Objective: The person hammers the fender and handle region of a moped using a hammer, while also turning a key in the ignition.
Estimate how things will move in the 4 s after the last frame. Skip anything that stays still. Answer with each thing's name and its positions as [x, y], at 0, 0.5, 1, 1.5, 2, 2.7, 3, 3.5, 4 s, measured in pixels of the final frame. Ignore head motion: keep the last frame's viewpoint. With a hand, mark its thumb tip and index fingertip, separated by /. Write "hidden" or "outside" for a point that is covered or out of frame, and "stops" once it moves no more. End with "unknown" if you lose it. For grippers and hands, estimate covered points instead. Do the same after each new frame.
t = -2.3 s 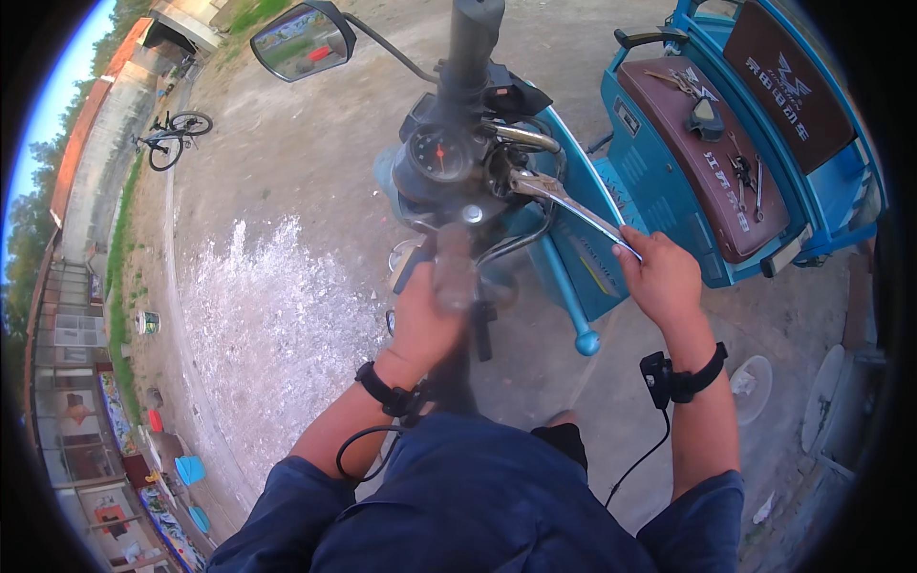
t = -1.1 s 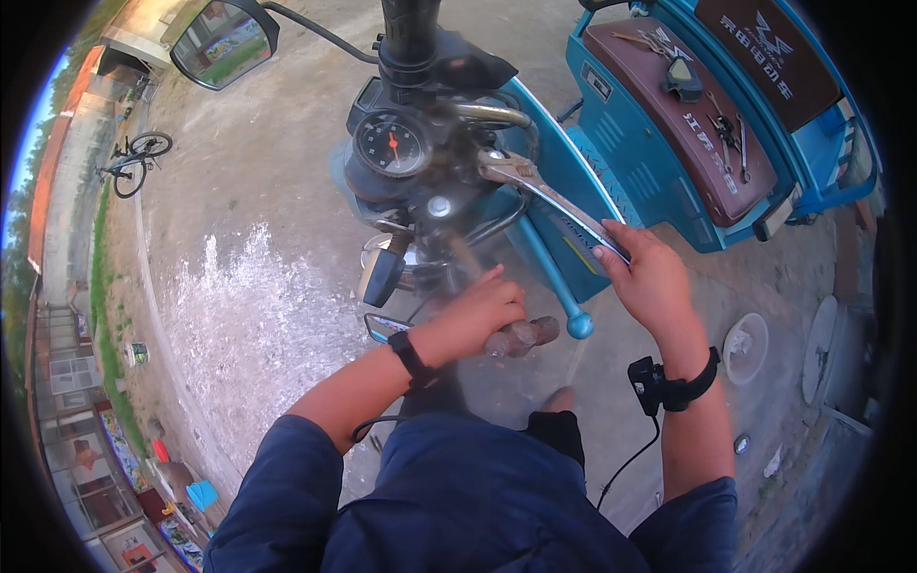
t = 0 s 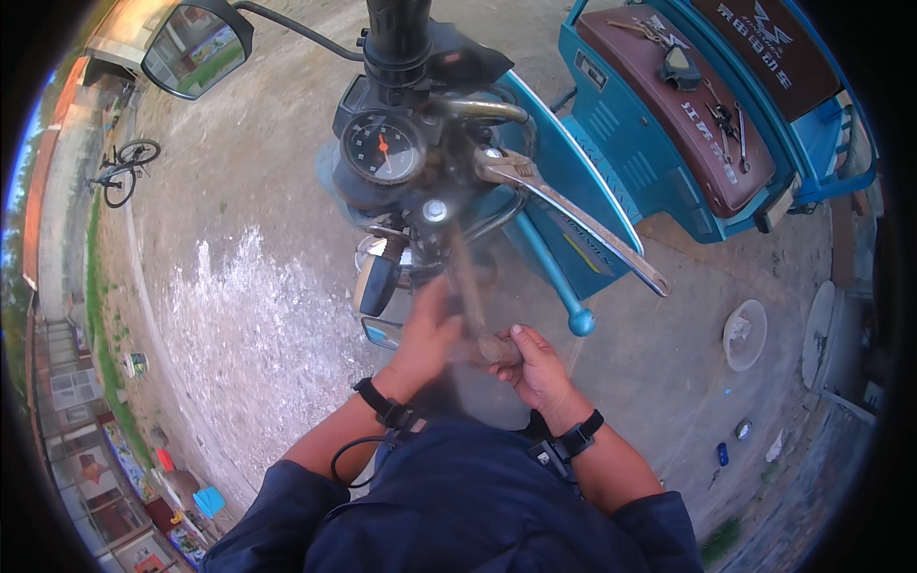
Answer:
wooden-handled ball-peen hammer: [473, 305] [446, 307] [445, 305] [448, 310] stops
large silver adjustable wrench: [576, 213] [576, 213] [573, 196] [578, 206] [576, 193] [582, 193] [586, 189] [584, 183] [589, 170]
left hand: [460, 317]/[447, 280] [428, 311]/[459, 307] [454, 309]/[454, 318] [458, 309]/[457, 321] [459, 310]/[453, 330] [460, 309]/[456, 325] [466, 313]/[463, 326] stops
right hand: [517, 325]/[499, 333] [555, 344]/[573, 309] [636, 242]/[651, 235] [631, 252]/[648, 253] [658, 211]/[662, 225] [679, 197]/[686, 172] [676, 195]/[677, 171] [675, 198]/[670, 195] [665, 154]/[660, 157]

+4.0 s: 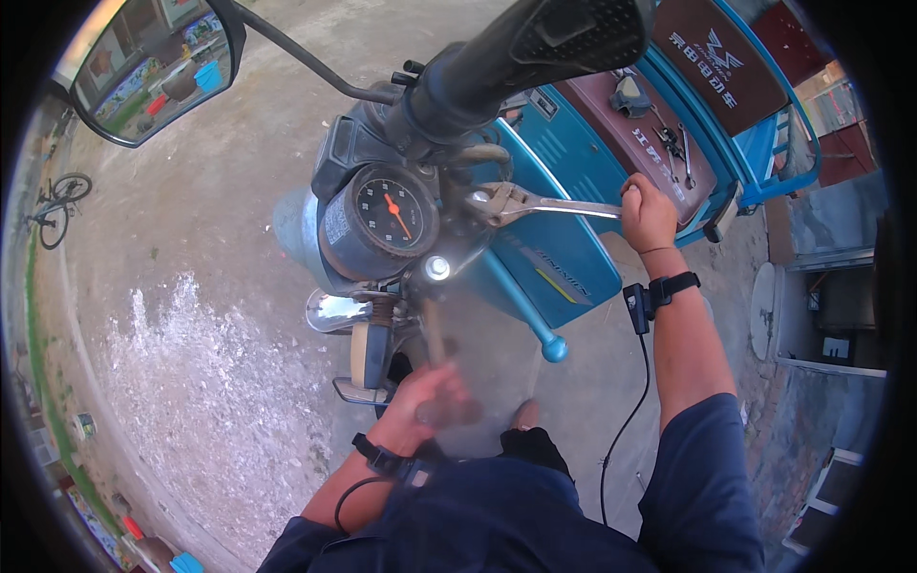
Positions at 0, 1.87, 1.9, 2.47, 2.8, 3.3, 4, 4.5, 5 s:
wooden-handled ball-peen hammer: [436, 361] [440, 353] [439, 354] [441, 356] [441, 352] [438, 355] [436, 347] [471, 384] [464, 393]
large silver adjustable wrench: [559, 206] [558, 258] [557, 259] [563, 247] [567, 236] [558, 185] [691, 251] [681, 319] [651, 245]
left hand: [449, 363]/[447, 375] [454, 361]/[452, 372] [454, 361]/[452, 372] [455, 363]/[455, 375] [453, 358]/[458, 365] [451, 365]/[451, 381] [455, 368]/[454, 374] [485, 429]/[478, 435] [477, 431]/[471, 438]
right hand: [632, 188]/[626, 190] [611, 316]/[635, 325] [611, 314]/[635, 323] [615, 303]/[640, 288] [627, 274]/[641, 270] [611, 166]/[610, 163] [722, 289]/[729, 289] [690, 364]/[693, 375] [665, 283]/[674, 298]

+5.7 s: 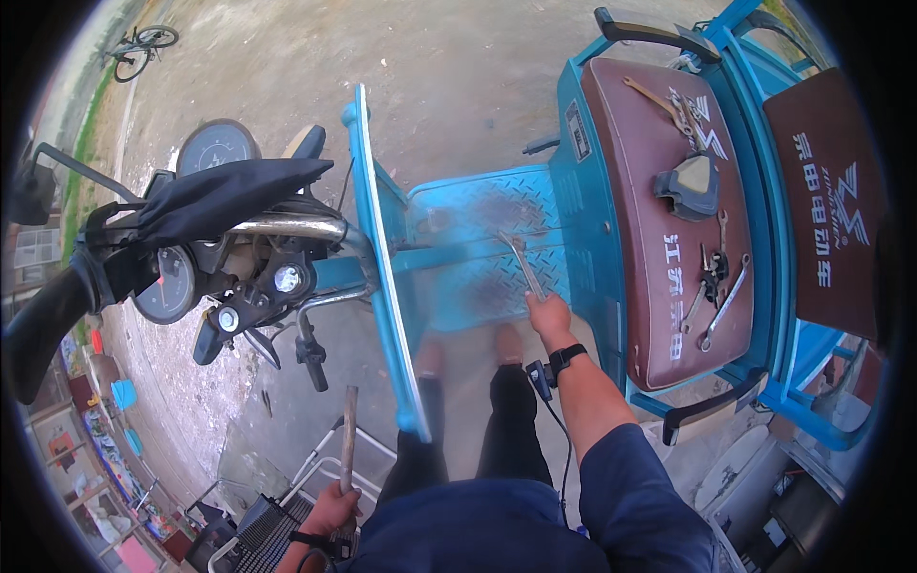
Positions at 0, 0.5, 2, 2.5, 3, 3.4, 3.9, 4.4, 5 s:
silver fork cap bolt: [287, 279] [287, 279] [289, 272] [311, 260] [296, 275] [280, 278] [312, 259] [291, 276] [286, 279]
left hand: [358, 493]/[355, 496] [378, 486]/[377, 490] [370, 482]/[367, 486] stops
right hand: [528, 294]/[543, 305] [543, 289]/[561, 273] [331, 270]/[330, 236] [359, 263]/[352, 232] [347, 268]/[335, 239] [331, 274]/[321, 242] [366, 262]/[360, 233] [343, 270]/[330, 239] [343, 273]/[326, 238]

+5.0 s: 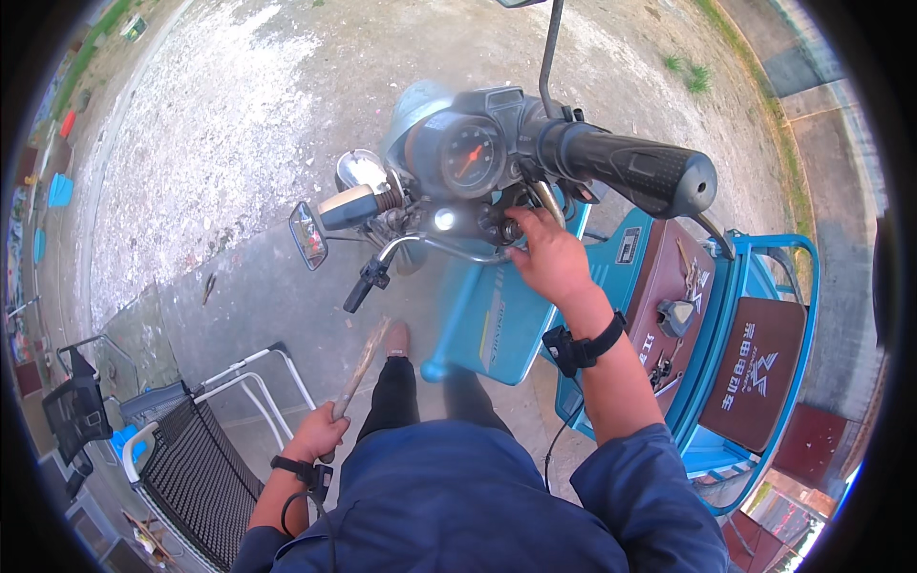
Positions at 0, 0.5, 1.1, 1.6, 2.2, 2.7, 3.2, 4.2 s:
silver fork cap bolt: [512, 229] [513, 228] [512, 231] [515, 227] [515, 227] [515, 231] [513, 227] [539, 251]
right hand: [508, 244]/[514, 215] [512, 240]/[521, 220] [513, 247]/[515, 218] [517, 244]/[524, 217] [515, 242]/[521, 218] [514, 247]/[515, 220] [517, 247]/[521, 220] [527, 257]/[542, 229]

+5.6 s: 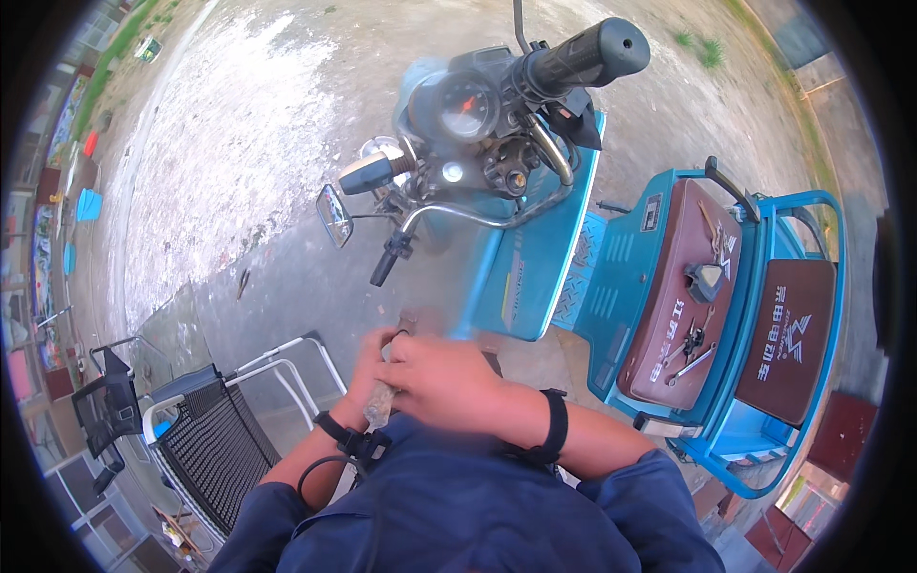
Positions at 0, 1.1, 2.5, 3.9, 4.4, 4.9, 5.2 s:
wooden-handled ball-peen hammer: [384, 387] [334, 351] [328, 187] [362, 171] [355, 168] [353, 161] [354, 175]
left hand: [409, 362]/[404, 339] [341, 345]/[345, 353] [320, 213]/[320, 215] [331, 187]/[353, 181] [329, 187]/[348, 180] [327, 183]/[344, 175] [323, 197]/[339, 187]
right hand: [402, 394]/[379, 373] [496, 361]/[486, 330] [667, 94]/[693, 74] [760, 277]/[801, 249] [784, 318]/[795, 303] [735, 200]/[756, 186] [705, 144]/[730, 144]

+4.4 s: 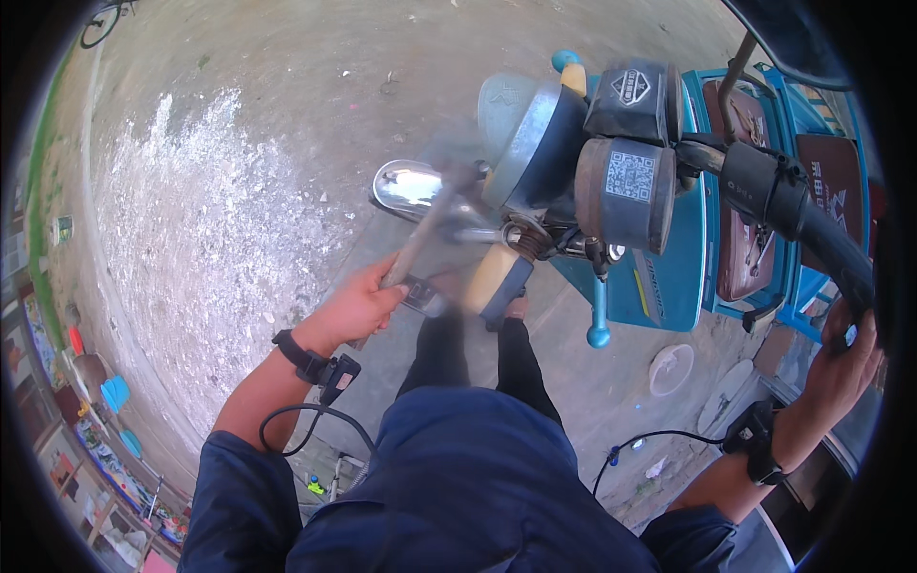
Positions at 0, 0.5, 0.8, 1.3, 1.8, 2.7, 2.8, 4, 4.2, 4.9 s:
wooden-handled ball-peen hammer: [413, 246] [403, 237] [414, 252] [411, 247] [400, 236] [400, 237] [396, 235] [447, 226] [457, 240] [411, 196]
left hand: [406, 292]/[409, 260] [397, 286]/[400, 257] [404, 304]/[404, 274] [395, 296]/[399, 267] [390, 289]/[391, 260] [401, 290]/[400, 257] [399, 285]/[397, 253] [438, 277]/[434, 239] [447, 287]/[450, 250] [424, 253]/[421, 219]
right hand: [863, 312]/[868, 291] [864, 300]/[869, 258] [869, 301]/[869, 249] [866, 298]/[868, 250] [862, 303]/[865, 252] [865, 310]/[865, 266] [865, 313]/[864, 270] unknown

